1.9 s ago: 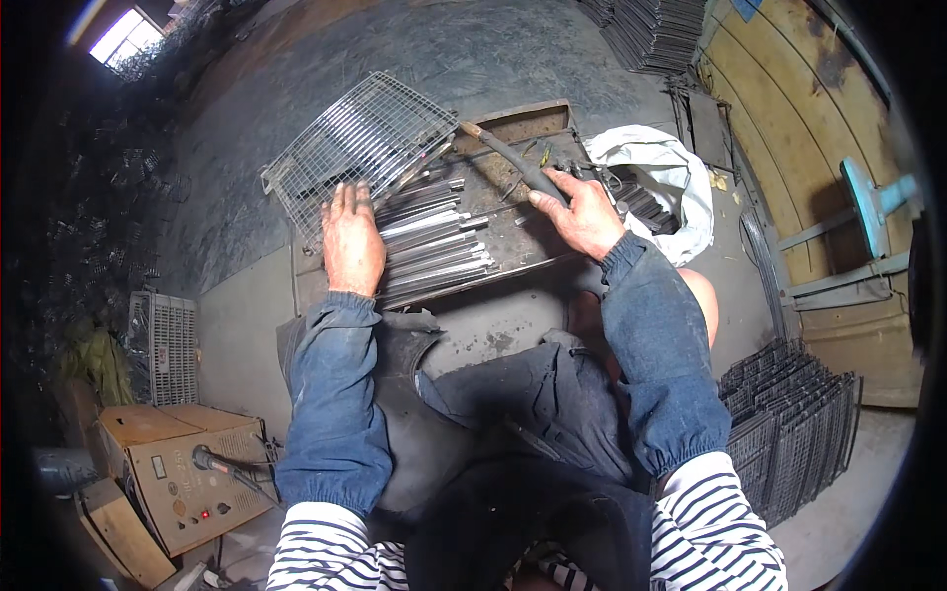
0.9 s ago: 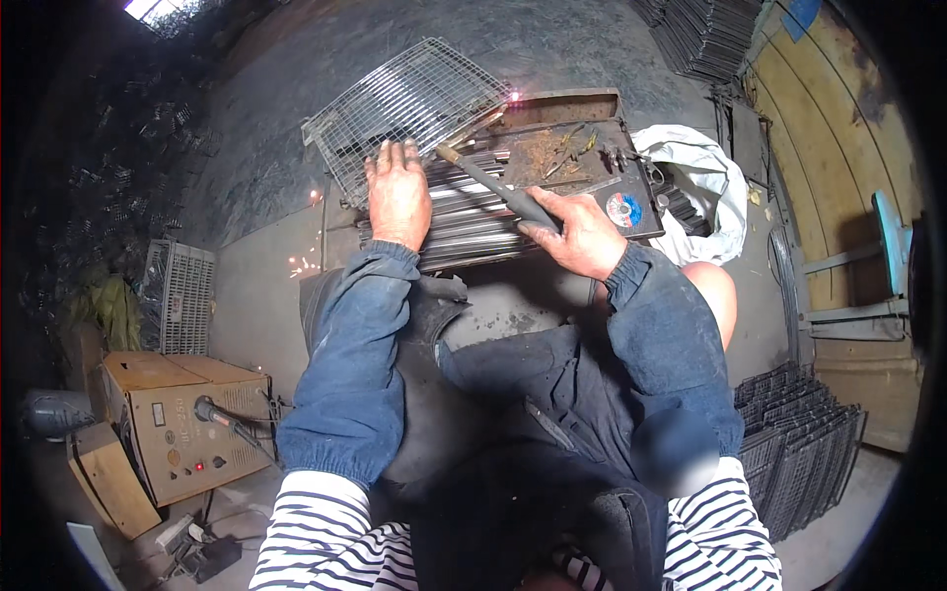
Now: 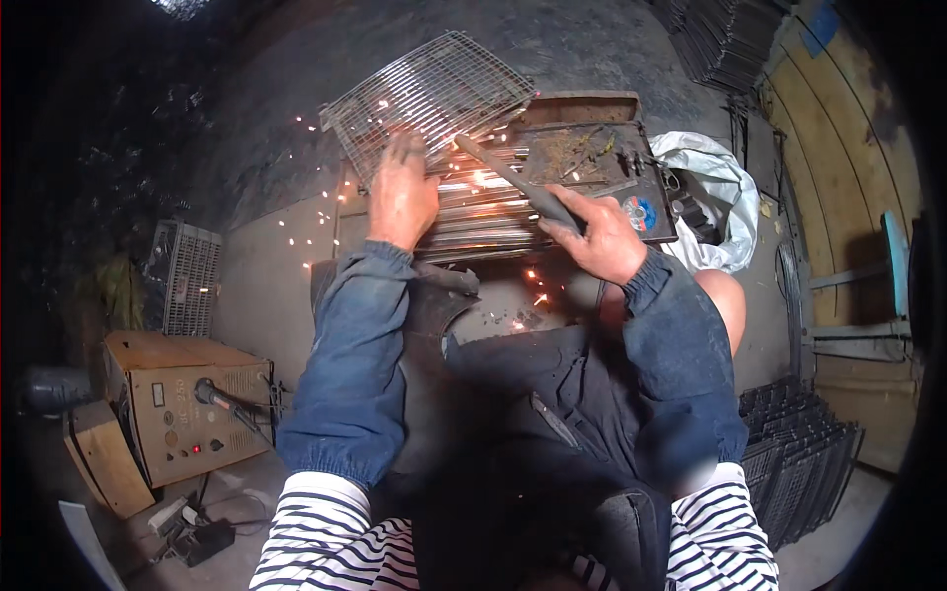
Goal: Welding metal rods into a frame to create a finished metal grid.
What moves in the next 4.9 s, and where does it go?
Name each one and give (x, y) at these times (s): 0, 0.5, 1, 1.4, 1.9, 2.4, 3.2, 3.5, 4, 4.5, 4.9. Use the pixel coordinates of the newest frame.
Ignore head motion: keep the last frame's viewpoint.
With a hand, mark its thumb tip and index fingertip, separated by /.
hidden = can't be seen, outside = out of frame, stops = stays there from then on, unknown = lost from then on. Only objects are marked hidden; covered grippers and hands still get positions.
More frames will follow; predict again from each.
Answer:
welding torch: (521, 185) (482, 206) (479, 206) (528, 156) (595, 150) (579, 139) stops
wire mesh grid: (425, 100) (425, 100) (426, 102) (431, 103) (446, 85) stops
metal welding jig frame: (426, 107) (425, 106) (427, 108) (428, 109) (452, 90) (458, 90) hidden hidden hidden hidden (459, 92)
left hand: (430, 176)/(419, 139) (384, 194)/(377, 163) (393, 205)/(392, 190) (467, 202)/(446, 167) (487, 138)/(478, 112) (472, 142)/(472, 115) (474, 148)/(473, 116) (472, 145)/(470, 113) stops
right hand: (548, 228)/(550, 187) (509, 243)/(505, 203) (506, 242)/(504, 209) (554, 209)/(559, 170) (612, 203)/(622, 170) (591, 177)/(602, 157) (586, 175)/(590, 159) (587, 175)/(595, 154) (585, 175)/(594, 154) (588, 176)/(600, 156) (589, 176)/(601, 157)

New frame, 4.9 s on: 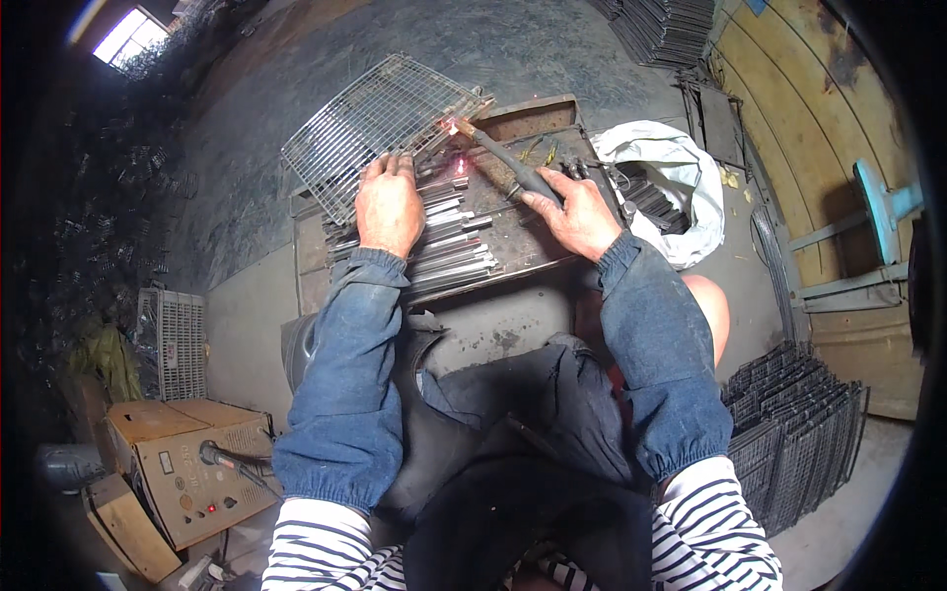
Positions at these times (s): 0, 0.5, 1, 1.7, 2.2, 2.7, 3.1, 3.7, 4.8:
welding torch: (511, 163) (510, 164) (483, 187) (479, 191) (461, 209) (445, 218) stops
left hand: (404, 185)/(404, 158) (406, 186)/(409, 155) (403, 190)/(401, 153) (407, 193)/(409, 165) (364, 211)/(360, 182) stops
right hand: (529, 198)/(541, 173) (527, 198)/(536, 173) (508, 227)/(513, 194) (501, 227)/(501, 197) (491, 248)/(490, 212) (474, 254)/(476, 219) stops

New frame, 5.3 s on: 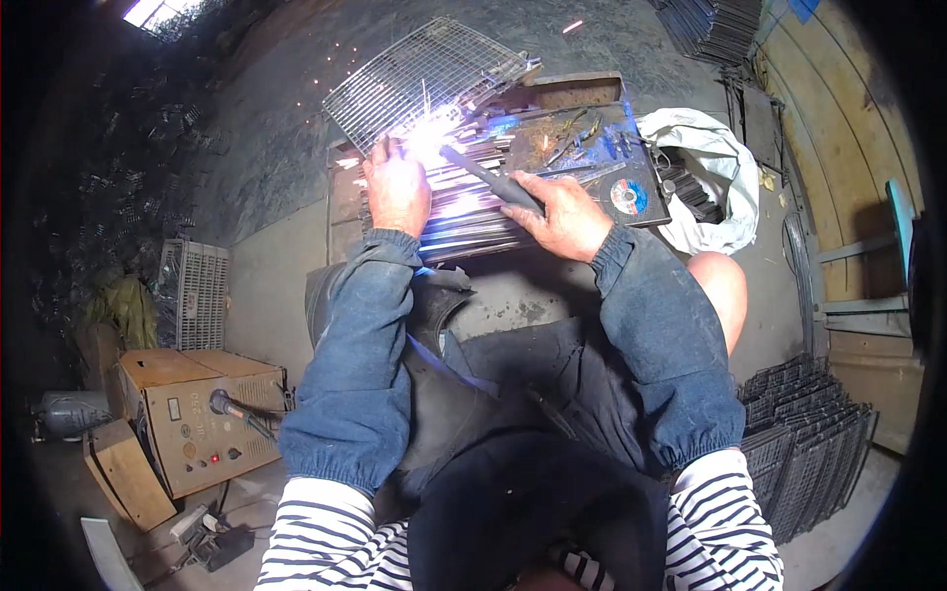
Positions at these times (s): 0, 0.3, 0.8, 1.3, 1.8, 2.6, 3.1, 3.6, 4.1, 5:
welding torch: (485, 176) (483, 175) (518, 154) (523, 149) (522, 151) (553, 159) (551, 161) (561, 146) (530, 181) hidden
wire mesh grid: (422, 86) (422, 84) (425, 85) (424, 83) (422, 84) (407, 93) (404, 93) (403, 89) (405, 105) (510, 148)
metal welding jig frame: hidden hidden hidden (430, 90) (422, 94) (408, 101) (406, 99) (403, 97) (404, 108) (404, 108)
left hand: (410, 174)/(405, 153) (408, 170)/(401, 146) (405, 168)/(401, 136) (404, 167)/(400, 138) (411, 167)/(401, 140) (459, 153)/(455, 113) (463, 150)/(458, 130) (468, 144)/(461, 109) (344, 114)/(320, 122) (402, 215)/(419, 218)
right hand: (510, 209)/(513, 183) (509, 209)/(512, 182) (538, 193)/(544, 163) (542, 190)/(552, 159) (537, 188)/(543, 158) (574, 205)/(587, 171) (569, 203)/(575, 172) (582, 192)/(589, 160) (569, 218)/(567, 185) (553, 105)/(595, 8)

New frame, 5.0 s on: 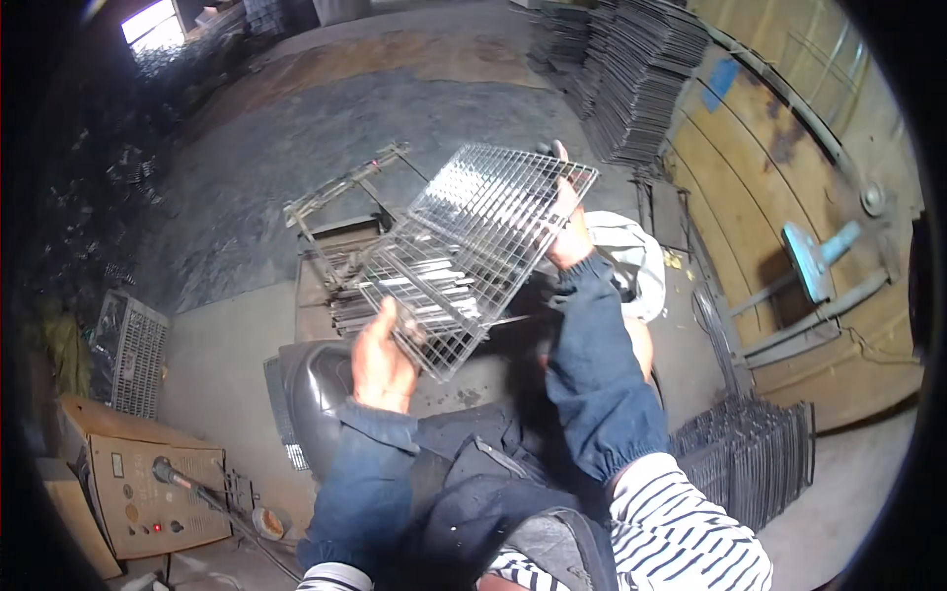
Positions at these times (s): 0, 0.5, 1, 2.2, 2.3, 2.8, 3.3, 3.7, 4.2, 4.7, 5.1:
wire mesh grid: (473, 251) (553, 273) (666, 262) hidden hidden hidden hidden hidden hidden hidden hidden
metal welding jig frame: (364, 204) (364, 204) (364, 204) (385, 203) stops
left hand: (385, 299)/(397, 303) (462, 334)/(479, 344) (576, 339)/(598, 362) (314, 243)/(304, 253) (315, 243)/(306, 252) (320, 247)/(308, 253) (323, 247)/(310, 257) stops
right hand: (504, 219)/(542, 147) (564, 248)/(571, 213) (637, 309)/(703, 264) (442, 306)/(422, 293) (444, 315)/(424, 303) (454, 305)/(439, 296) (451, 299)/(444, 286) (450, 297)/(444, 282) (454, 192)/(446, 178) (449, 186)/(447, 175) (444, 293)/(424, 282)

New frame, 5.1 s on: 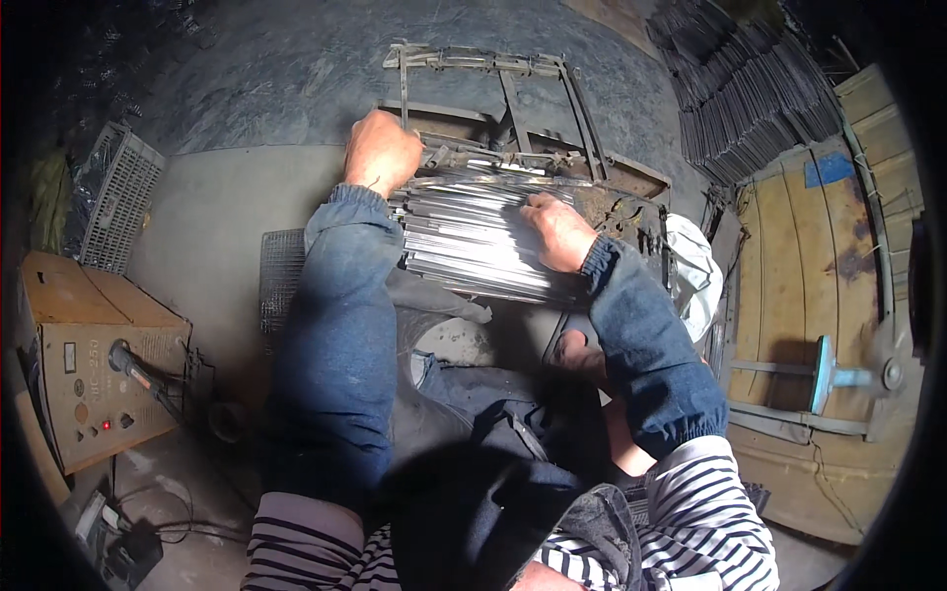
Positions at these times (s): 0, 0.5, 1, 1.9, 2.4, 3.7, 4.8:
right hand: (538, 242)/(519, 218) (542, 242)/(524, 217) (555, 243)/(535, 223) (548, 129)/(545, 116) (550, 246)/(526, 220) (496, 209)/(497, 203) (451, 90)/(454, 82)

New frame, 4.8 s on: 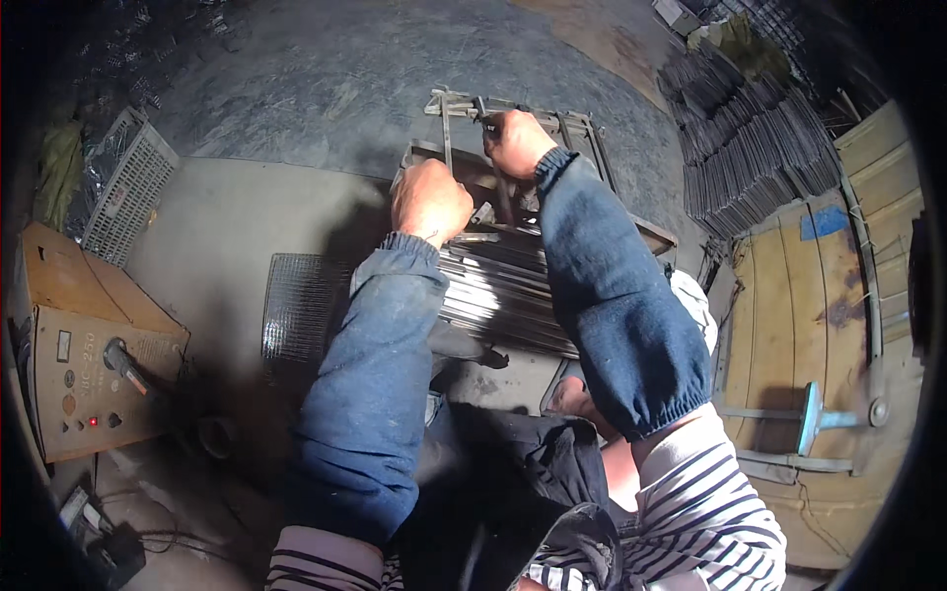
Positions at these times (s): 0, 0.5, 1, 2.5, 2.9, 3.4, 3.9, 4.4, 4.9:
welding torch: hidden hidden hidden hidden hidden (626, 310) (650, 296) (639, 289) (643, 291)
wire mesh grid: (303, 304) (303, 304) (303, 304) (536, 149) (532, 170) (520, 170) (511, 165) stops
metal welding jig frame: (521, 160) (521, 166) (518, 161) (518, 161) (520, 178) (497, 176) stops
flat metal rod: (494, 157) (492, 174) (446, 166) hidden hidden hidden hidden hidden hidden
left hand: (456, 190)/(442, 190) (456, 185)/(440, 187) (358, 163)/(336, 180) (445, 162)/(440, 176) (461, 178)/(432, 175) (554, 232)/(574, 202) stops
right hand: (487, 141)/(489, 132) (480, 143)/(480, 133) (541, 178)/(538, 136) (629, 210)/(635, 184) (618, 220)/(633, 188) (646, 338)/(651, 321) (651, 343)/(659, 321) (638, 331)/(646, 311) (641, 330)/(649, 311)

